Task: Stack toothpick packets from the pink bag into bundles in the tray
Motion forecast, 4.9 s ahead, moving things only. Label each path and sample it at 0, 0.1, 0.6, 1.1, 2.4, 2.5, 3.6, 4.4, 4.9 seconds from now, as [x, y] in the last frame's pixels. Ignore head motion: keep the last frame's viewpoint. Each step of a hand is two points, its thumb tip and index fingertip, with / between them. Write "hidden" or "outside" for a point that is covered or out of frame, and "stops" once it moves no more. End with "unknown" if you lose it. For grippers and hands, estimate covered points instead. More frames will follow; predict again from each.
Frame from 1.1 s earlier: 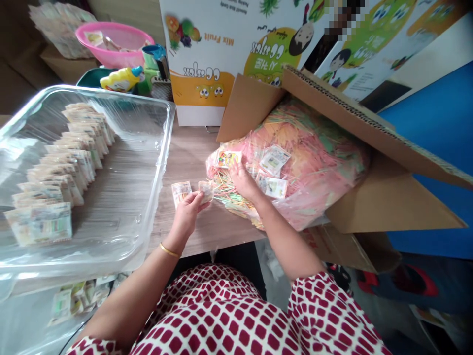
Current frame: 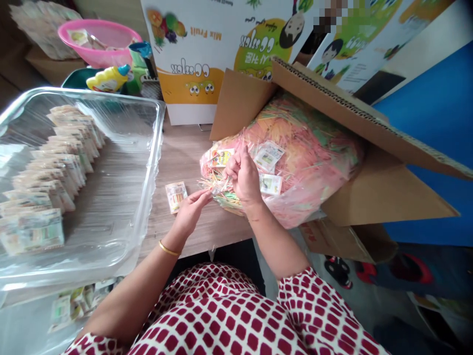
small clear printed packet: [217, 188] [218, 189] [216, 189] [214, 192] [212, 190] [209, 191] [175, 198] stops
small clear printed packet: hidden hidden hidden hidden hidden hidden hidden [283, 158] [209, 200]
bunch of thin colored sticks: [231, 171] [231, 173] [222, 178] [219, 183] [212, 193] [209, 194] hidden hidden hidden
left hand: [211, 191]/[214, 189] [211, 192]/[214, 190] [212, 192]/[216, 189] [212, 189]/[217, 187] [207, 187]/[212, 184] [204, 188]/[210, 184] [197, 223]/[195, 205] [201, 213]/[207, 201] [207, 199]/[210, 196]
right hand: [247, 143]/[238, 167] [252, 143]/[237, 166] [228, 162]/[212, 175] [220, 167]/[210, 169] [214, 177]/[208, 179] [214, 177]/[208, 180] [282, 152]/[285, 152] [300, 146]/[295, 150] [214, 174]/[212, 178]

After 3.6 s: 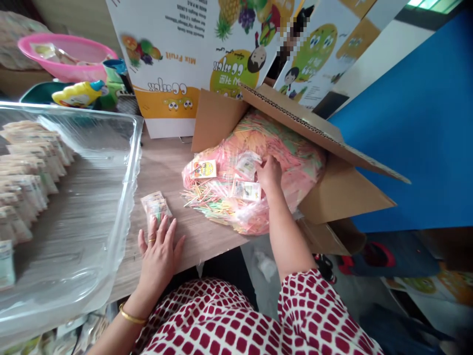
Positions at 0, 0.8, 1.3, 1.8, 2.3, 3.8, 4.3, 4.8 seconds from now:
small clear printed packet: hidden [260, 167] [192, 212] [176, 223] [178, 225] [176, 219] [178, 209] [187, 198]
bunch of thin colored sticks: hidden hidden hidden hidden hidden [201, 195] [215, 175] [199, 188]
left hand: [181, 238]/[178, 219] [185, 227]/[190, 213] [190, 212]/[194, 208] [170, 217]/[175, 216] [174, 219]/[178, 220] [173, 218]/[177, 215] [175, 208]/[182, 209] [188, 201]/[191, 201]
right hand: [259, 162]/[262, 161] [273, 156]/[270, 159] [196, 186]/[194, 190] [204, 170]/[204, 168] [205, 195]/[202, 191] [205, 197]/[202, 195] [213, 175]/[213, 170] [200, 188]/[197, 185]

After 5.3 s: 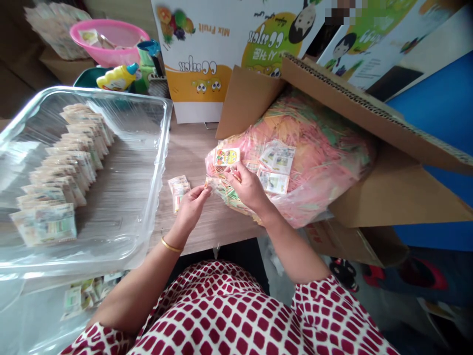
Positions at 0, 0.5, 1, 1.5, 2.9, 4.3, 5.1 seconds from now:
small clear printed packet: [214, 184] [215, 184] [218, 185] [219, 182] [207, 189] [180, 197] [180, 197]
small clear printed packet: hidden hidden hidden hidden hidden [212, 195] [197, 203]
bunch of thin colored sticks: [231, 173] [222, 178] [224, 178] [222, 179] [207, 192] hidden hidden
left hand: [212, 189]/[214, 189] [211, 187]/[215, 186] [216, 189]/[219, 186] [217, 189]/[219, 185] [209, 195]/[207, 189] [210, 197]/[214, 193] [196, 203]/[200, 204]
right hand: [224, 175]/[224, 171] [223, 171]/[222, 176] [232, 161]/[223, 177] [230, 160]/[220, 176] [209, 182]/[205, 184] [218, 191]/[227, 203] [224, 172]/[223, 170]

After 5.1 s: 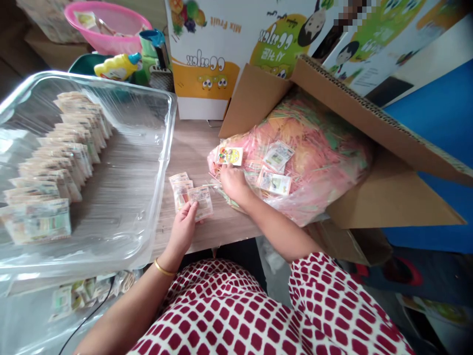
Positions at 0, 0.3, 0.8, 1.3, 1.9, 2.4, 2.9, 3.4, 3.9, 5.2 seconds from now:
small clear printed packet: [200, 202] [200, 201] [200, 191] [211, 185] [219, 182] [224, 181] [226, 182] [231, 185] [233, 183] [206, 195]
bunch of thin colored sticks: hidden [225, 170] [240, 163] [237, 168] [232, 175] [227, 176] [252, 167] [242, 174] [235, 181] [206, 199]
left hand: [200, 201]/[203, 203] [200, 201]/[203, 199] [200, 192]/[204, 194] [210, 187]/[214, 189] [219, 184]/[220, 187] [223, 186]/[222, 186] [224, 186]/[226, 186] [226, 188]/[228, 188] [225, 185]/[230, 187] [195, 212]/[192, 201]
right hand: [227, 171]/[225, 169] [230, 172]/[228, 170] [239, 163]/[236, 160] unknown

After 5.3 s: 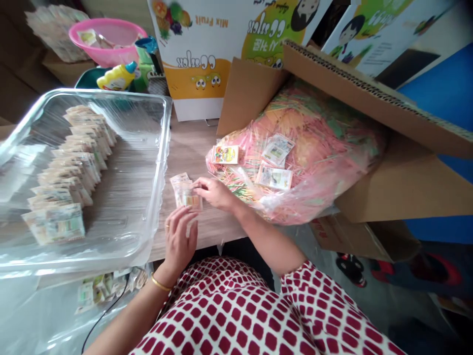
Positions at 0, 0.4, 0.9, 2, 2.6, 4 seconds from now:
small clear printed packet: hidden [277, 148] [294, 145] [206, 208] [206, 195] [224, 181]
bunch of thin colored sticks: hidden hidden hidden [233, 178] [246, 161] [247, 163]
left hand: [195, 223]/[195, 210] [206, 222]/[201, 202] [222, 233]/[231, 220] [206, 203]/[208, 207] [204, 196]/[209, 196] [220, 186]/[223, 185]
right hand: [193, 190]/[191, 190] [268, 151]/[269, 154] [304, 149]/[299, 156] [234, 182]/[232, 181] [241, 153]/[239, 153] [256, 144]/[249, 166]

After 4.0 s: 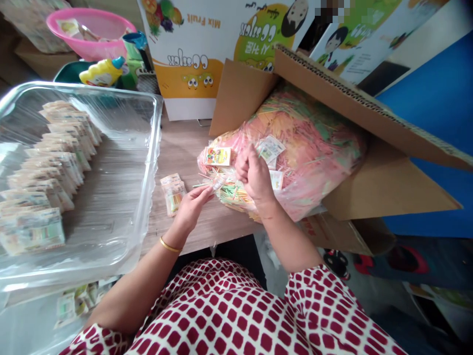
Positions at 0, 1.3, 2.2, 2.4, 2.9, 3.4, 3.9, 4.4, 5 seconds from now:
small clear printed packet: [217, 182] [226, 187] [222, 185] [222, 187] [223, 185] [223, 185] [222, 186] [222, 183] [220, 182]
bunch of thin colored sticks: [240, 165] hidden [234, 171] [230, 174] [228, 178] [240, 168] [226, 182] [222, 184] [220, 185]
left hand: [213, 188]/[216, 186] [219, 192]/[222, 190] [217, 186]/[222, 184] [218, 186]/[224, 183] [220, 187]/[224, 182] [218, 187]/[224, 184] [218, 186]/[224, 182] [223, 189]/[226, 185] [222, 189]/[226, 186]

